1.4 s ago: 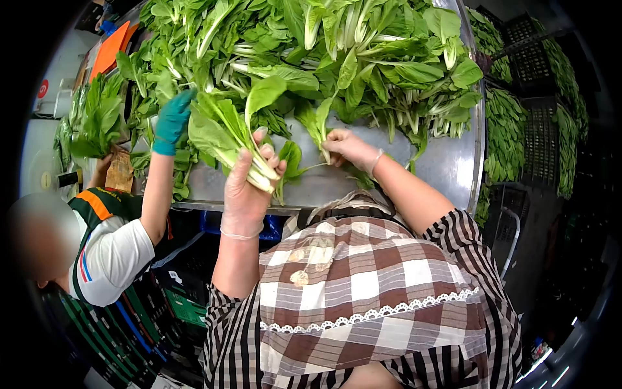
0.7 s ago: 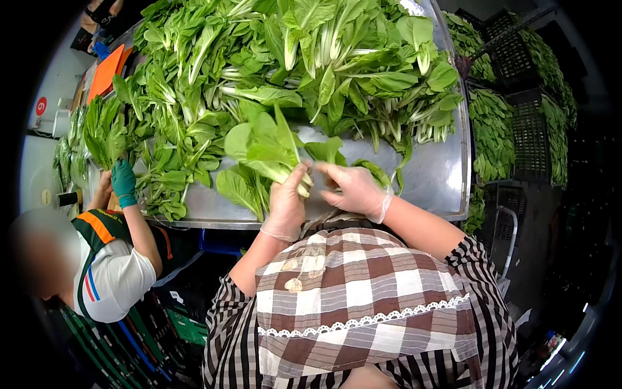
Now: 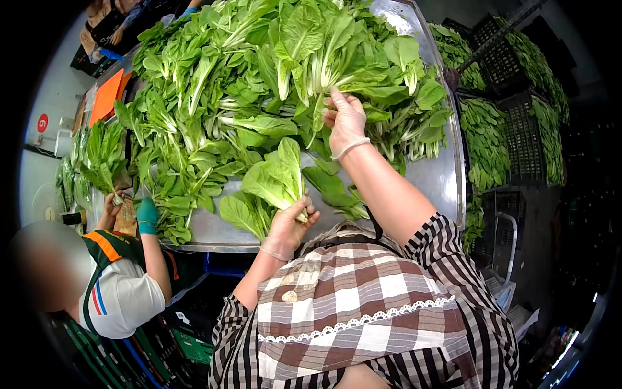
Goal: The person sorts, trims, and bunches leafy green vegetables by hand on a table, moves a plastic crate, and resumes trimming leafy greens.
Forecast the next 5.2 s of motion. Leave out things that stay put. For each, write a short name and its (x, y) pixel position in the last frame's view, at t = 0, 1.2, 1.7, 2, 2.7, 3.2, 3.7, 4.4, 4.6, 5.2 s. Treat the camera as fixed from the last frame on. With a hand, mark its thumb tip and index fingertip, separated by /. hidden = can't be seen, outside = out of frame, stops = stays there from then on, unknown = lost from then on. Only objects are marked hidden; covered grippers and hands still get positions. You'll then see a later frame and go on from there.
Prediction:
bunch of leafy greens: (277, 180) (250, 201) (254, 204) (255, 205) hidden hidden (250, 216) stops
bunch of leafy greens: hidden hidden hidden hidden (367, 40) (322, 132) (300, 159) (296, 182) (300, 182) (311, 169)
large green leaf: (360, 83) (426, 163) hidden hidden hidden hidden hidden hidden hidden hidden
left hand: (305, 199)/(307, 193) (276, 219)/(275, 215) (276, 223)/(275, 224) (267, 227)/(268, 227) (308, 204)/(309, 203) (343, 162)/(340, 161) (324, 179)/(324, 165) (330, 195)/(328, 186) (330, 194)/(328, 184) (331, 182)/(327, 171)
right hand: (334, 88)/(339, 95) (412, 194)/(417, 186) (452, 210)/(455, 204) (345, 150)/(343, 142) (352, 88)/(352, 91) (345, 185)/(346, 177) (337, 187)/(337, 185) (350, 120)/(348, 124) (353, 119)/(352, 126) (337, 193)/(343, 190)

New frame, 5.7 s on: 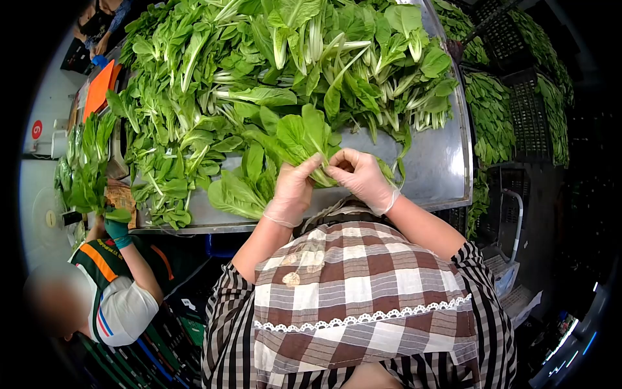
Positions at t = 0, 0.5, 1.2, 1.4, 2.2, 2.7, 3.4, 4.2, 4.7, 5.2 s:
bunch of leafy greens: (301, 141) (302, 147) (293, 145) (289, 145) (286, 144) (279, 146) (255, 48) (238, 114) (262, 124) (232, 165)
green leaf with stem: hidden hidden hidden hidden hidden hidden hidden hidden (318, 106) (347, 131)
left hand: (317, 156)/(313, 141) (315, 161)/(316, 146) (322, 164)/(319, 147) (319, 163)/(315, 147) (312, 163)/(313, 154) (314, 163)/(311, 149) (289, 59)/(274, 56) (285, 131)/(278, 121) (299, 155)/(289, 138) (280, 186)/(273, 170)
right hand: (328, 170)/(331, 168) (334, 163)/(334, 165) (352, 67)/(349, 51) (339, 50)/(334, 38) (352, 176)/(344, 170) (365, 52)/(365, 46) (298, 70)/(303, 50) (296, 145)/(306, 129) (314, 161)/(319, 156) (347, 177)/(352, 173)

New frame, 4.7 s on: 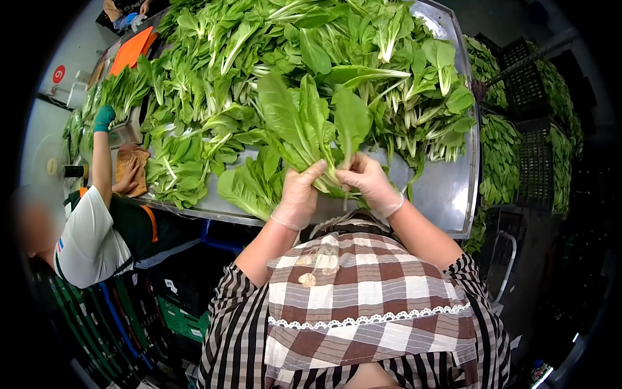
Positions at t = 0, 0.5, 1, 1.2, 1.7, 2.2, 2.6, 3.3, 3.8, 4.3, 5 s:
bunch of leafy greens: (301, 126) (259, 161) (262, 179) (268, 177) stops
bunch of leafy greens: hidden hidden hidden (355, 156) (355, 154) (353, 172) (353, 182) (309, 168) (298, 145) (312, 144) (311, 143)
green leaf with stem: (351, 122) (369, 150) (362, 163) hidden hidden hidden hidden hidden hidden hidden hidden
left hand: (324, 163)/(317, 146) (300, 189)/(295, 172) (273, 202)/(264, 192) (266, 204)/(251, 195) (312, 214)/(305, 198) (323, 186)/(321, 166) (344, 198)/(346, 196) (342, 175)/(341, 173) (324, 149)/(323, 154) (336, 151)/(338, 150) (342, 164)/(346, 153)
right hand: (337, 172)/(342, 168) (361, 193)/(366, 190) (368, 196)/(371, 189) (369, 167)/(371, 156) (368, 166)/(369, 156) (377, 166)/(375, 164) (361, 171)/(357, 168) (352, 186)/(353, 184) (376, 184)/(380, 177) (410, 80)/(408, 75) (359, 179)/(358, 174)

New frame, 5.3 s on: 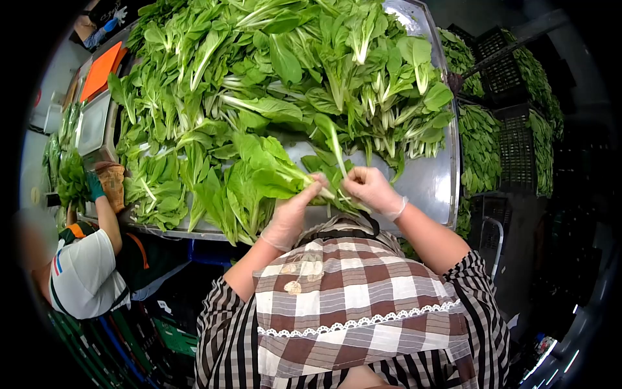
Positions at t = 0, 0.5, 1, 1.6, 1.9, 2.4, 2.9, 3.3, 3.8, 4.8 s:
bunch of leafy greens: (277, 167) (288, 150) (306, 126) (292, 148) (284, 146) (286, 148) (298, 137) (289, 135) (309, 142) (264, 183)
left hand: (318, 186)/(321, 176) (329, 184)/(327, 170) (328, 154)/(325, 143) (330, 174)/(322, 154) (324, 173)/(314, 153) (323, 177)/(318, 160) (330, 170)/(327, 153) (328, 158)/(317, 140) (324, 173)/(310, 157) (287, 188)/(282, 181)
right hand: (340, 191)/(344, 193) (361, 61)/(374, 75) (339, 171)/(335, 173) (341, 176)/(338, 173) (357, 194)/(362, 187) (358, 60)/(369, 67) (366, 53)/(378, 65) (358, 137)/(356, 137) (334, 182)/(336, 178) (308, 185)/(310, 178)

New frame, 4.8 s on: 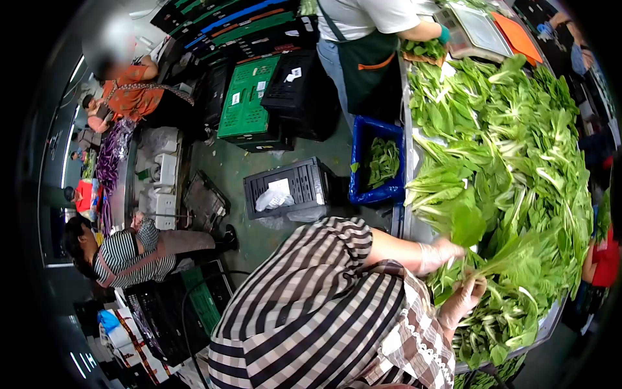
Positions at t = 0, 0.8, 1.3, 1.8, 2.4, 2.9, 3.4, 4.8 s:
bunch of leafy greens: (471, 233) (481, 233) (481, 231) (464, 232) (464, 234) (465, 238) (431, 168) (440, 186)
left hand: (463, 252)/(465, 246) (469, 267)/(470, 258) (458, 261)/(466, 243) (443, 264)/(455, 243) (438, 263)/(448, 249) (437, 267)/(449, 251) (428, 203)/(432, 190) (306, 197)/(302, 180)
right hand: (473, 276)/(475, 275) (467, 283)/(466, 276) (449, 278)/(445, 279) (426, 285)/(425, 282) (425, 287)/(424, 285) (426, 287)/(425, 284) (424, 286)/(425, 286) (389, 237)/(393, 235)

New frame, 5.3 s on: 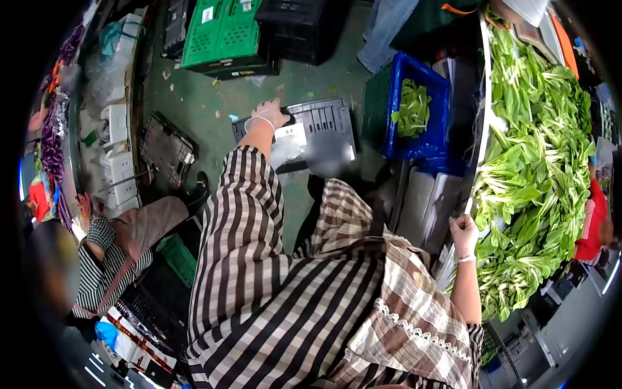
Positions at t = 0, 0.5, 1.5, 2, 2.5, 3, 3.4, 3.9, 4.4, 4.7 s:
black crate with plastic liner: (296, 134) (294, 139) (224, 105) (145, 53) (191, 10) outside (217, 2) stops
left hand: (286, 118)/(277, 101) (305, 154)/(304, 162) (178, 103)/(183, 98) (138, 41)/(145, 38) (181, 58)/(188, 53) (198, 45)/(202, 45) (209, 80)/(192, 61) (244, 205)/(240, 204) (184, 234)/(176, 232) (132, 297)/(127, 308)
right hand: (452, 220)/(457, 226) (455, 213)/(458, 223) (455, 209)/(457, 219) (453, 210)/(453, 217) (364, 168)/(366, 171) (352, 168)/(353, 168) (353, 146)/(353, 148) (408, 166)/(411, 171) (346, 151)/(348, 156) (251, 146)/(259, 148)

